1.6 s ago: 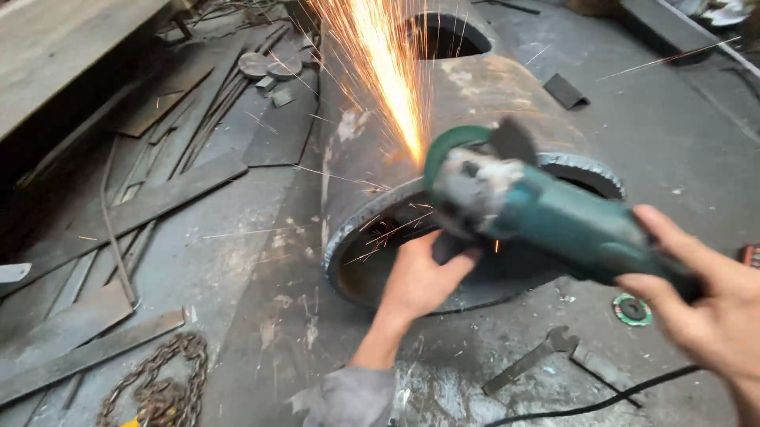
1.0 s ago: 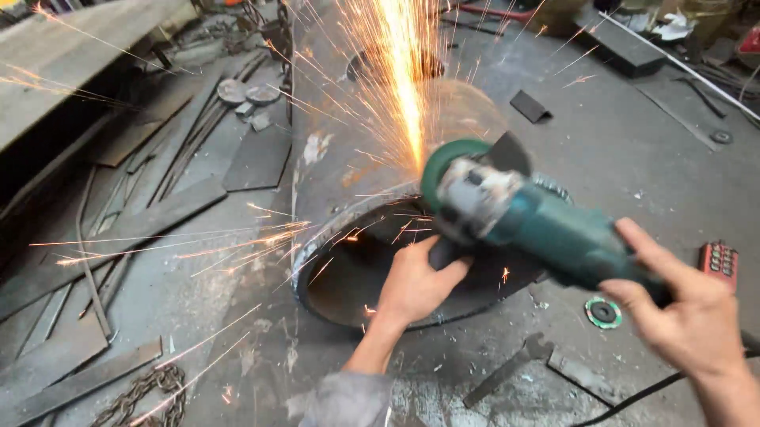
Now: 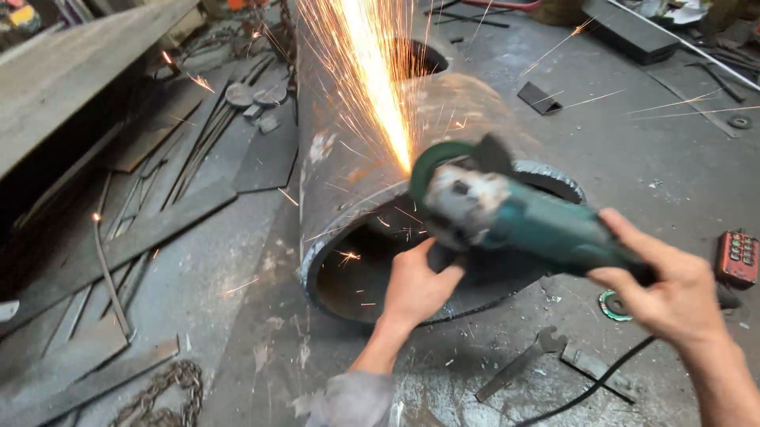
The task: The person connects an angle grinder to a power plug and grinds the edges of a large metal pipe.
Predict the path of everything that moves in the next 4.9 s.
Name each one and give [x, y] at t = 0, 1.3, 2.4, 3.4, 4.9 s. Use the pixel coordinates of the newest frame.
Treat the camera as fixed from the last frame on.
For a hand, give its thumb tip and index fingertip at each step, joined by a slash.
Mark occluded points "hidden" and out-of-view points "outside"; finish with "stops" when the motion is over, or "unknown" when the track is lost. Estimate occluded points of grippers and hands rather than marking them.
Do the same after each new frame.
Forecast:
teal angle grinder: [528, 223] [559, 208] [546, 209] [523, 204] [511, 193]
left hand: [457, 261]/[451, 244] [481, 249]/[472, 238] [471, 253]/[460, 248] [462, 251]/[457, 240] [456, 236]/[451, 236]
right hand: [586, 278]/[604, 218] [623, 259]/[638, 196] [606, 263]/[621, 198] [592, 256]/[602, 194] [585, 241]/[598, 182]

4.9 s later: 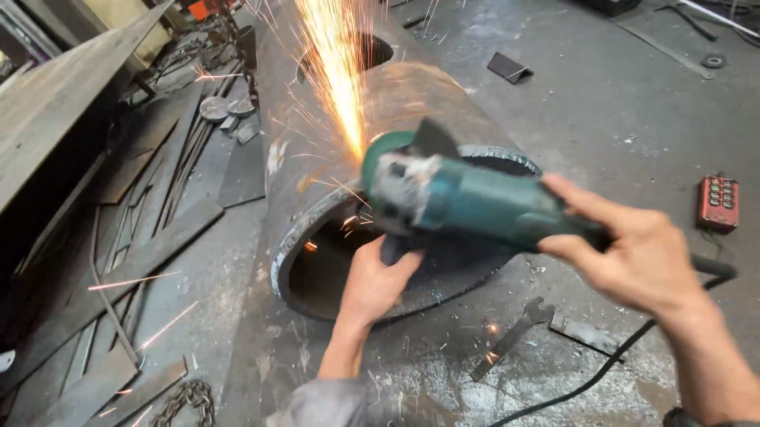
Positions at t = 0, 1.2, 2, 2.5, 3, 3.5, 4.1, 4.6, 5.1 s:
teal angle grinder: [475, 202] [349, 284] [345, 288] [340, 275] [335, 287] [348, 296] [337, 307] [347, 301] [363, 289]
left hand: [423, 250]/[421, 250] [349, 311]/[351, 317] [352, 301]/[354, 294] [349, 291]/[354, 290] [348, 299]/[347, 292] [362, 301]/[363, 297] [352, 307]/[346, 297] [359, 307]/[359, 302] [367, 303]/[365, 296]
right hand: [555, 245]/[562, 183] [371, 319]/[350, 264] [360, 320]/[332, 280] [354, 318]/[325, 272] [341, 323]/[320, 283] [355, 331]/[334, 289] [344, 338]/[317, 298] [370, 335]/[342, 295] [385, 325]/[355, 283]

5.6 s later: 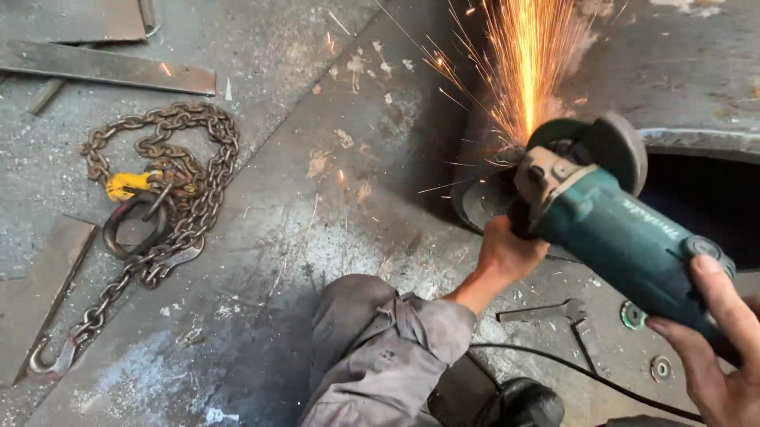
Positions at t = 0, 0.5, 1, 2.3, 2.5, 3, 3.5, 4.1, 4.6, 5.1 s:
teal angle grinder: [608, 231] [607, 238] [587, 236] [531, 218] [542, 206] [556, 211] [536, 204] [528, 187] [516, 206] [510, 211]
left hand: [547, 231]/[544, 218] [548, 232]/[537, 227] [542, 226]/[533, 207] [513, 214]/[506, 195] [514, 216]/[506, 199] [534, 222]/[529, 233] [530, 220]/[528, 222] [518, 212]/[511, 221] [520, 220]/[515, 227] [511, 228]/[510, 233]
right hand: [639, 318]/[677, 261] [649, 325]/[687, 270] [643, 326]/[680, 270] [581, 294]/[586, 231] [586, 291]/[593, 227] [596, 279]/[603, 215] [582, 269]/[580, 201] [562, 253]/[564, 185] [554, 260]/[550, 197] [540, 260]/[538, 199]

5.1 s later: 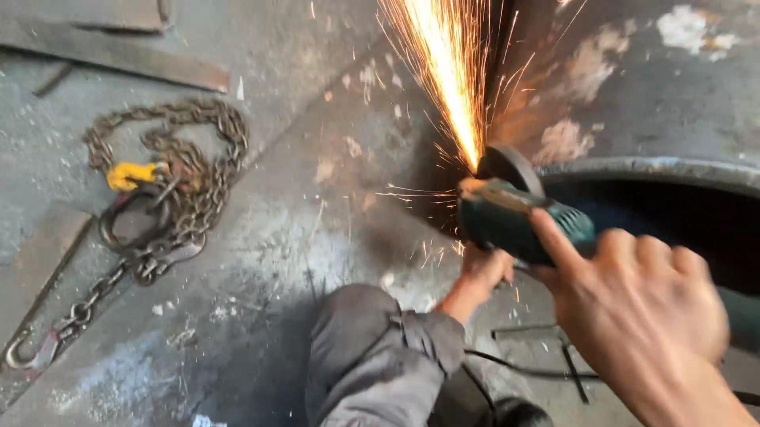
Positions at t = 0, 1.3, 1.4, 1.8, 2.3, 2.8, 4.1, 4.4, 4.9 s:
teal angle grinder: [514, 222] [539, 250] [560, 244] [586, 244] [589, 246] [615, 221] [529, 285] [515, 272] [542, 251]
left hand: [511, 238]/[511, 242] [525, 250]/[519, 249] [532, 250]/[526, 251] [543, 248]/[532, 230] [550, 238]/[546, 223] [536, 215]/[536, 199] [529, 275]/[512, 251] [525, 260]/[510, 232] [571, 225]/[558, 201]
right hand: [549, 275]/[549, 213] [581, 307]/[587, 248] [587, 309]/[598, 253] [626, 327]/[653, 271] [646, 321]/[669, 268] [697, 319]/[750, 256] [534, 311]/[519, 297] [515, 295]/[496, 287] [534, 273]/[506, 269]

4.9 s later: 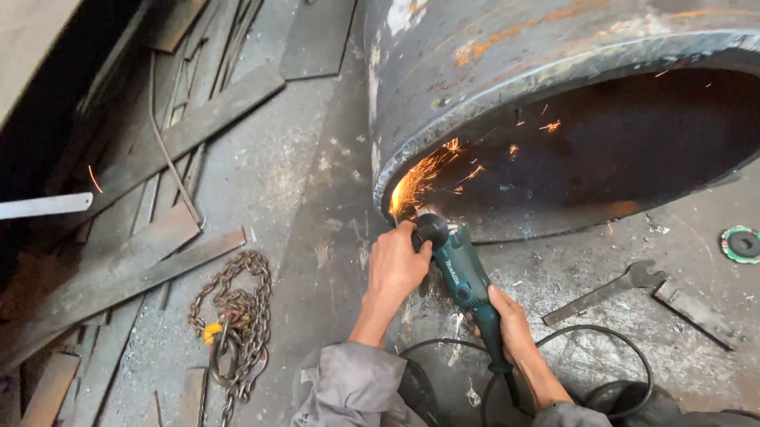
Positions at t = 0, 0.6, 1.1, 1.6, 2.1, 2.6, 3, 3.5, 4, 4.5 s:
teal angle grinder: [461, 267] [456, 239] [454, 243] [473, 272] [519, 278] [535, 278] [512, 276] [510, 282] [509, 281] [503, 278]
left hand: [428, 242]/[415, 228] [436, 199]/[421, 189] [438, 206]/[425, 196] [435, 247]/[422, 236] [467, 267]/[456, 272] [477, 276]/[464, 276] [458, 261]/[446, 255] [458, 263]/[444, 259] [456, 265]/[442, 259] [450, 266]/[436, 260]
right hand: [492, 287]/[473, 292] [485, 262]/[456, 274] [480, 265]/[447, 279] [505, 290]/[488, 301] [552, 299]/[560, 294] [563, 301]/[582, 293] [536, 299]/[547, 290] [534, 306]/[543, 299] stops

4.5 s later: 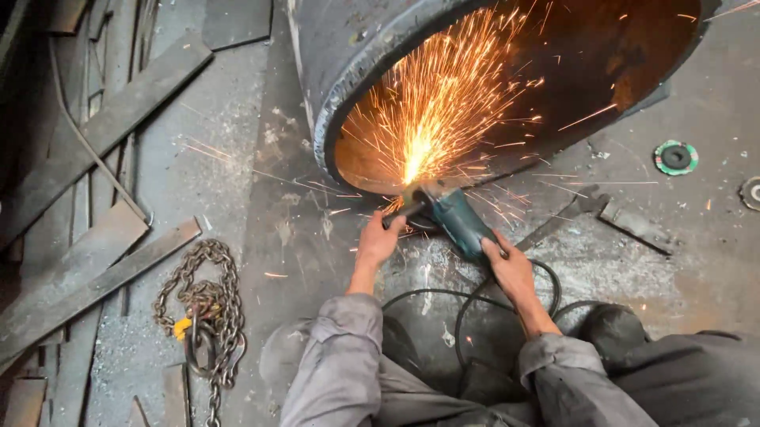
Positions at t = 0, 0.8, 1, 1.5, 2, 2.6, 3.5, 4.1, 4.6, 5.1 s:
teal angle grinder: [458, 222] [453, 226] [453, 224] [450, 222] [446, 228] [440, 236] [416, 223] [445, 226] [526, 217] [518, 210]
left hand: [405, 220]/[391, 215] [397, 220]/[381, 219] [396, 218]/[380, 215] [392, 220]/[374, 215] [392, 220]/[374, 218] [389, 220]/[371, 218] [371, 210]/[351, 209] [398, 209]/[377, 208] [460, 220]/[441, 216] [458, 220]/[446, 222]
right hand: [487, 244]/[497, 231] [480, 246]/[486, 234] [479, 246]/[484, 234] [476, 245]/[481, 232] [472, 244]/[477, 232] [469, 250]/[468, 242] [448, 246]/[440, 235] [477, 243]/[471, 235] [552, 235]/[567, 220] [542, 228]/[561, 215]

